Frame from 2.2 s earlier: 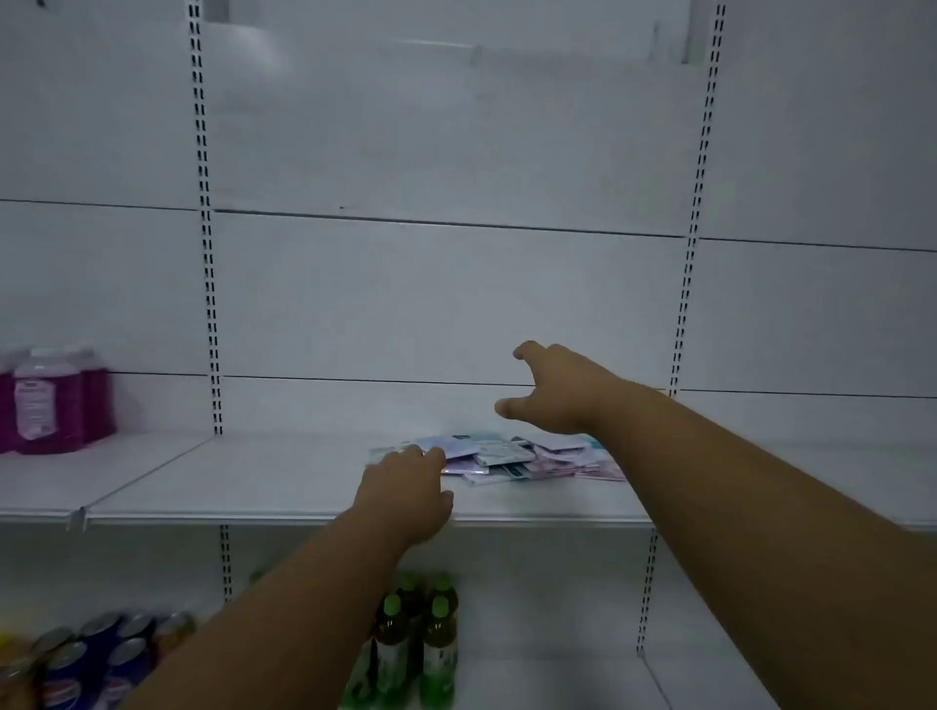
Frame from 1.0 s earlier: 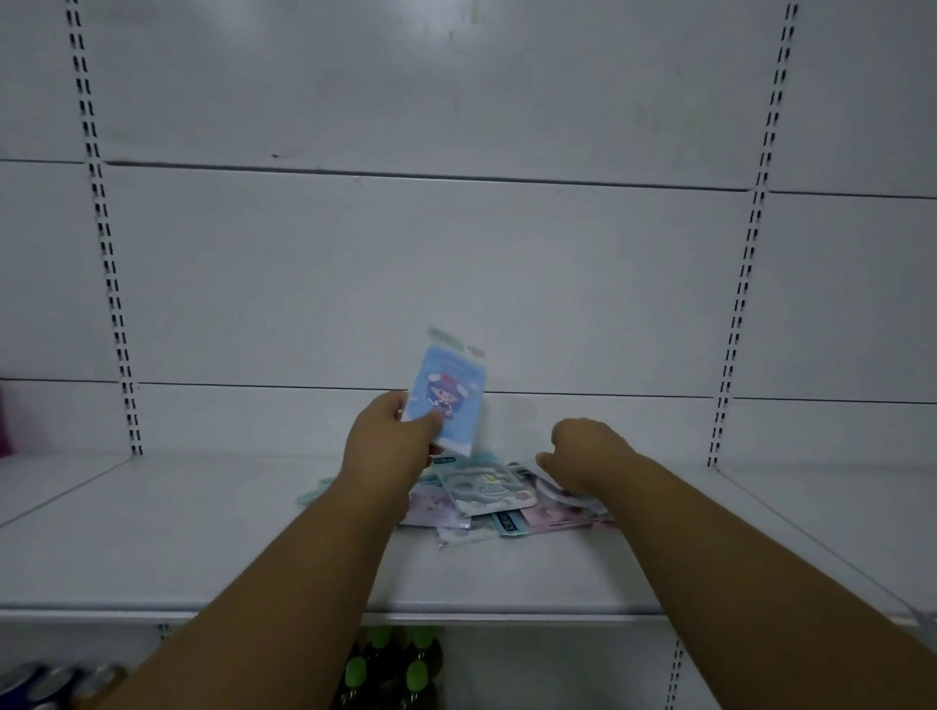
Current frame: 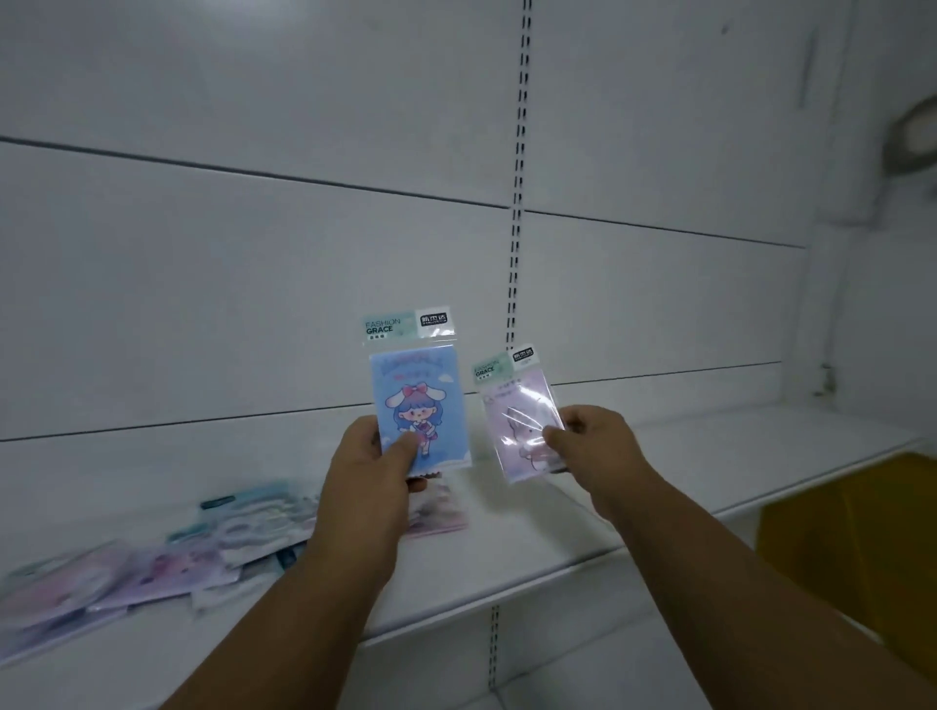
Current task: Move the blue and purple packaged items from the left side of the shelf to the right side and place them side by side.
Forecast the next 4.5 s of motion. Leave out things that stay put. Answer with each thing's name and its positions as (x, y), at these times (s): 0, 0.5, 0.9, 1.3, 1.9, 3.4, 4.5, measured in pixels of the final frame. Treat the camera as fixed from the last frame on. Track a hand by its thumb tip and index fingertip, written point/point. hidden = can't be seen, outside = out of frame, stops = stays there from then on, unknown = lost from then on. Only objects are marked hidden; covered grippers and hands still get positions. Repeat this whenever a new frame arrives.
blue cartoon girl packet: (417, 394) (611, 391) (641, 408) (671, 435) (660, 461) stops
lilac bunny packet: (520, 416) (641, 444) (659, 469) (671, 489) stops
grey-blue cartoon packet with teal header: (263, 524) (263, 524) (263, 524) (263, 524) (263, 524) (263, 476) (472, 403)
round pink bear packet: hidden (374, 501) (374, 501) (374, 501) (374, 501) (374, 501) (571, 431)
left hand: (406, 434)/(409, 426) (596, 416)/(601, 412) (626, 434)/(634, 429) (661, 449)/(665, 451) (625, 453)/(616, 465) (231, 480)/(227, 476) (468, 437)/(459, 420)
right hand: (552, 437)/(544, 439) (647, 445)/(652, 444) (666, 468)/(673, 456) (657, 405)/(671, 418) (623, 419)/(620, 407) (334, 444)/(345, 425) (594, 422)/(609, 381)

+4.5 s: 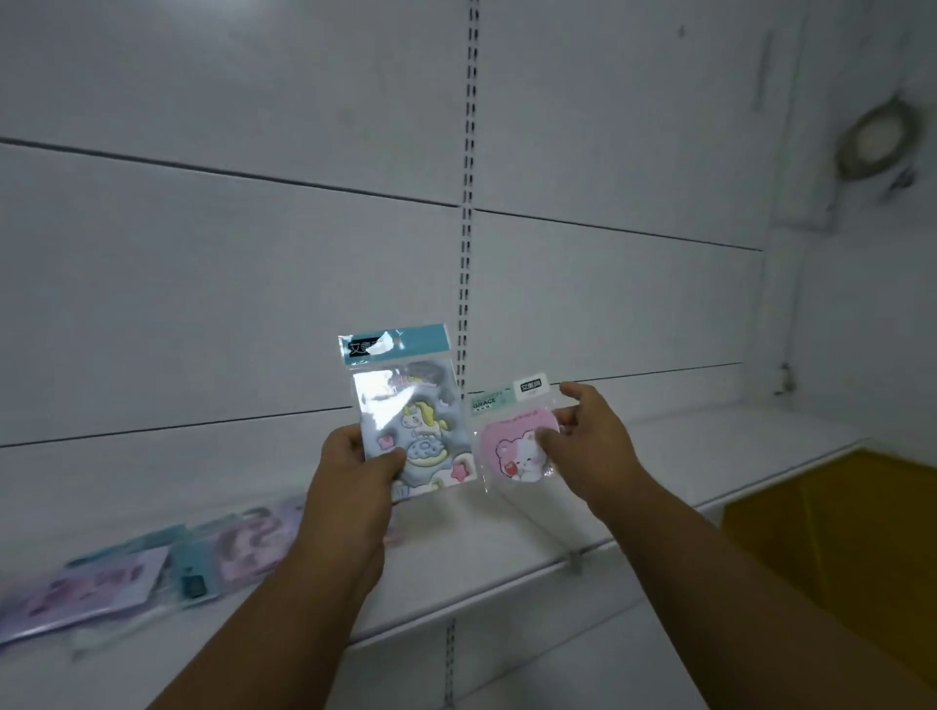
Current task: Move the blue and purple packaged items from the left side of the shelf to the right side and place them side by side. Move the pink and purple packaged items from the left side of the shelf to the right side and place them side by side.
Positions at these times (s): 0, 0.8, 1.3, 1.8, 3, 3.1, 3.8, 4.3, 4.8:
grey-blue cartoon packet with teal header: (410, 413) (649, 372) (702, 385) (732, 429) hidden hidden hidden hidden hidden
round pink bear packet: (517, 441) (687, 431) (700, 453) stops
left hand: (401, 450)/(393, 431) (651, 395)/(649, 386) (707, 404)/(697, 396) (740, 429)/(735, 431) (550, 543)/(499, 524) (499, 576)/(439, 554) (60, 570)/outside (14, 619)/outside outside
right hand: (539, 431)/(556, 387) (704, 423)/(705, 421) (719, 362)/(713, 383) (723, 407)/(737, 408) (619, 434)/(598, 395) (574, 441)/(551, 398) (156, 477)/(177, 436) (59, 557)/(94, 516) (61, 589)/(102, 555)

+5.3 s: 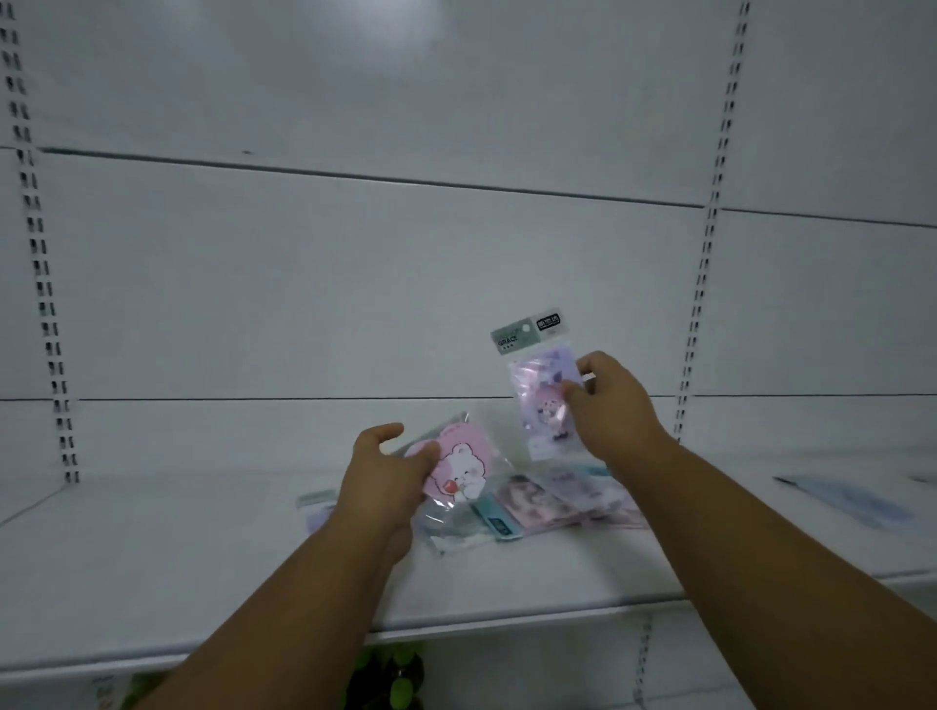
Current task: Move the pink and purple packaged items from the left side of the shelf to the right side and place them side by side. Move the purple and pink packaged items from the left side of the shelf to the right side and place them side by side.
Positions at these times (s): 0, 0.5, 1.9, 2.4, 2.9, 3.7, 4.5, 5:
round pink bear packet: (457, 467) (810, 479) outside outside hidden hidden hidden outside
purple cartoon character packet: (545, 391) (936, 444) (833, 488) stops
purple cartoon character packet: (578, 485) (578, 485) (578, 485) (578, 485) (578, 485) (589, 480) (492, 412) (517, 423)
pink cartoon packet with teal header: (524, 505) (524, 505) (524, 505) (524, 505) (524, 505) (524, 505) (535, 501) (605, 428)
left hand: (433, 442)/(407, 424) (797, 463)/(788, 449) outside outside (850, 474)/(818, 458) (609, 476)/(560, 485) (504, 433)/(504, 419) (527, 443)/(530, 429)
right hand: (566, 376)/(567, 382) outside outside outside (929, 411)/(899, 378) (666, 416)/(657, 396) (545, 502)/(543, 475) (631, 432)/(632, 443)

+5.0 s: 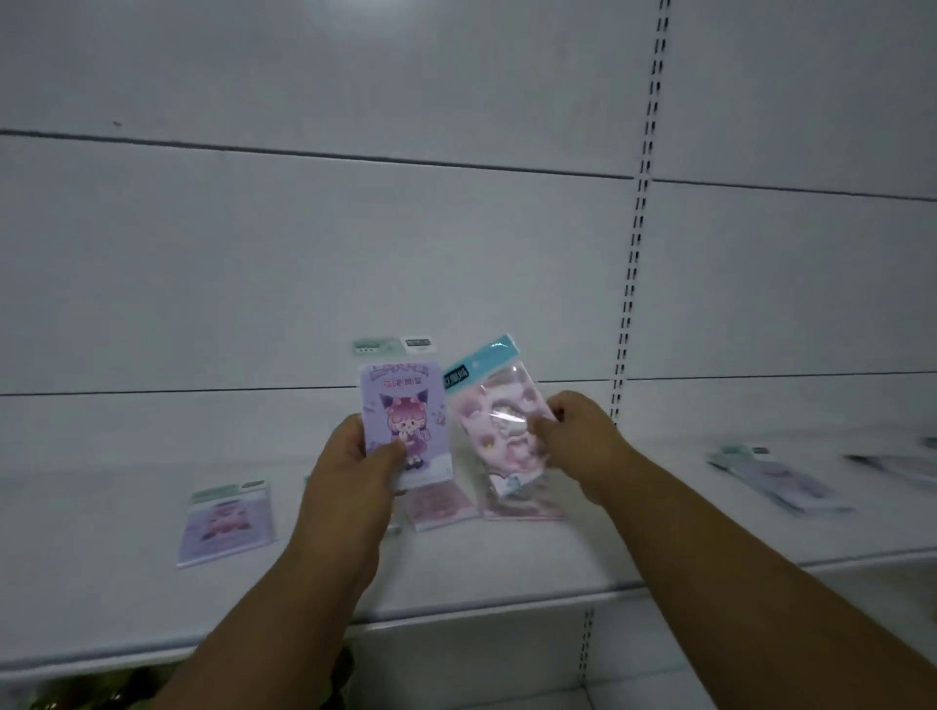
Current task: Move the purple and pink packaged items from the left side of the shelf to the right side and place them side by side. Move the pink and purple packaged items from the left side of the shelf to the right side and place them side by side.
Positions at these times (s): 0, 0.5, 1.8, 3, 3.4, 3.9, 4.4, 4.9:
purple cartoon character packet: (403, 414) (731, 417) (780, 480) stops
pink cartoon packet with teal header: (501, 417) (816, 427) (916, 403) outside stops
pink cartoon packet with teal header: (521, 502) (521, 502) (521, 502) (521, 502) (521, 502) (521, 502) (454, 421) (301, 391)
pink cartoon girl packet: (438, 504) (438, 504) (438, 504) (438, 504) (438, 504) (438, 504) (438, 504) (421, 482)
left hand: (403, 436)/(404, 421) (740, 445)/(750, 430) (899, 379)/(899, 388) (890, 424)/(861, 414) (700, 553)/(665, 534) (529, 472)/(485, 475) (446, 441)/(432, 436) (267, 418)/(274, 409)
right hand: (535, 420)/(538, 432) (876, 438)/(873, 451) outside (925, 374)/(906, 344) (711, 437)/(686, 395) (537, 411)/(536, 391) (515, 385)/(522, 378) (410, 515)/(438, 490)

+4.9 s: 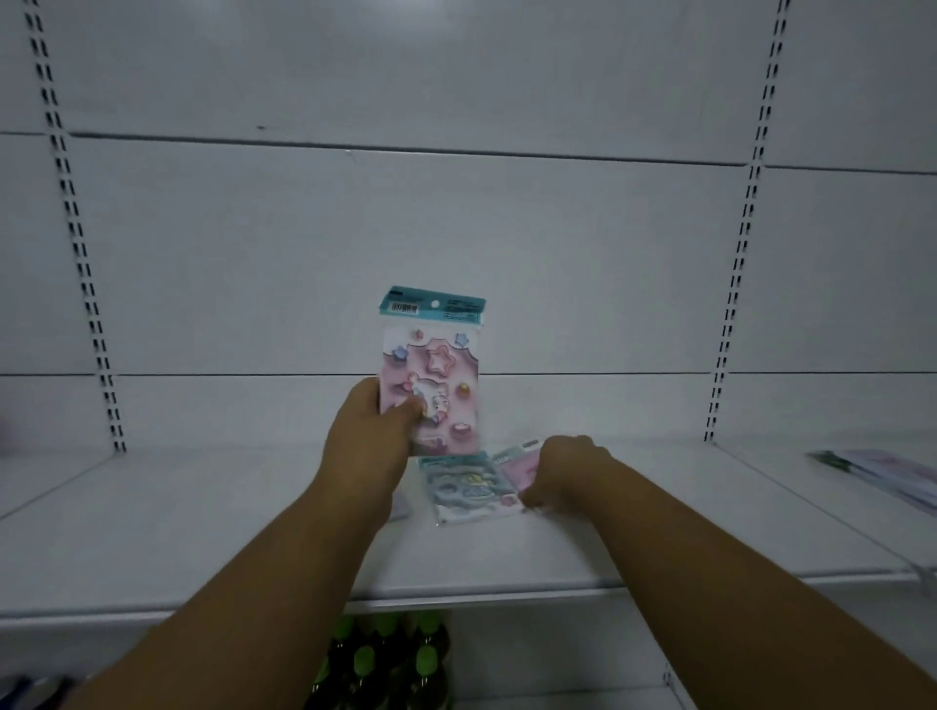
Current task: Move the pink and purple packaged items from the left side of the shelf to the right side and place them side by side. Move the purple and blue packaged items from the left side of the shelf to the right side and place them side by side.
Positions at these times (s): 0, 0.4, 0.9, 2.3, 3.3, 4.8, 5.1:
pink cartoon packet with teal header: (430, 373) (527, 392) (861, 406) outside hidden hidden hidden
pink cartoon girl packet: (520, 467) (646, 383) outside (872, 478) stops
purple cartoon character packet: (398, 507) (398, 507) (398, 507) (398, 507) (398, 507) (356, 400) (362, 392)
grey-blue cartoon packet with teal header: (468, 487) (468, 487) (468, 487) (468, 487) (468, 487) (446, 482) (457, 451)
left hand: (412, 397)/(418, 388) (515, 419)/(520, 407) (875, 437)/(889, 422) outside (873, 468)/(822, 446) (362, 414)/(331, 381) (351, 410)/(326, 381)
right hand: (526, 496)/(545, 474) (678, 404)/(665, 397) outside outside outside (430, 490)/(462, 478) (444, 464)/(479, 429)

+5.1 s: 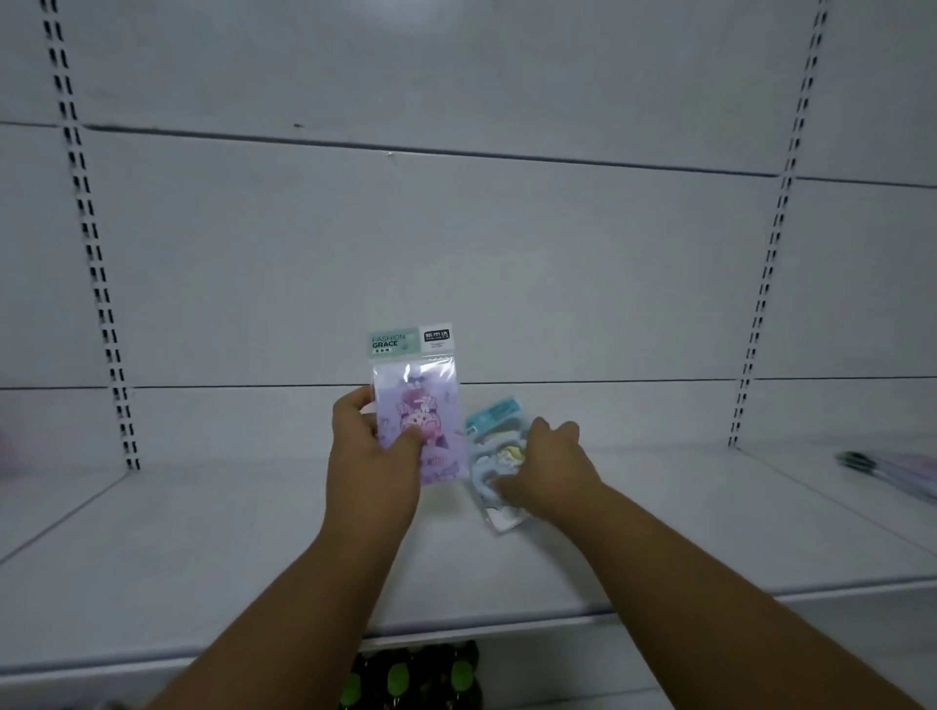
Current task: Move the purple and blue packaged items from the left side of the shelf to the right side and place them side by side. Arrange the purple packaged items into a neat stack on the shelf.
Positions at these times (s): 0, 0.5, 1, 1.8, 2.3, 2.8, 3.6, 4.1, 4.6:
purple cartoon character packet: (419, 405) (710, 423) outside (915, 476) (915, 476) (915, 476) (915, 476) (911, 472) (923, 456)
grey-blue cartoon packet with teal header: (502, 463) (863, 395) outside outside outside outside stops
left hand: (412, 426)/(390, 397) (689, 445)/(677, 408) outside outside outside outside (927, 462)/(876, 465) outside/(926, 465) outside
right hand: (498, 478)/(528, 441) (894, 403)/(888, 387) outside outside outside outside outside outside outside

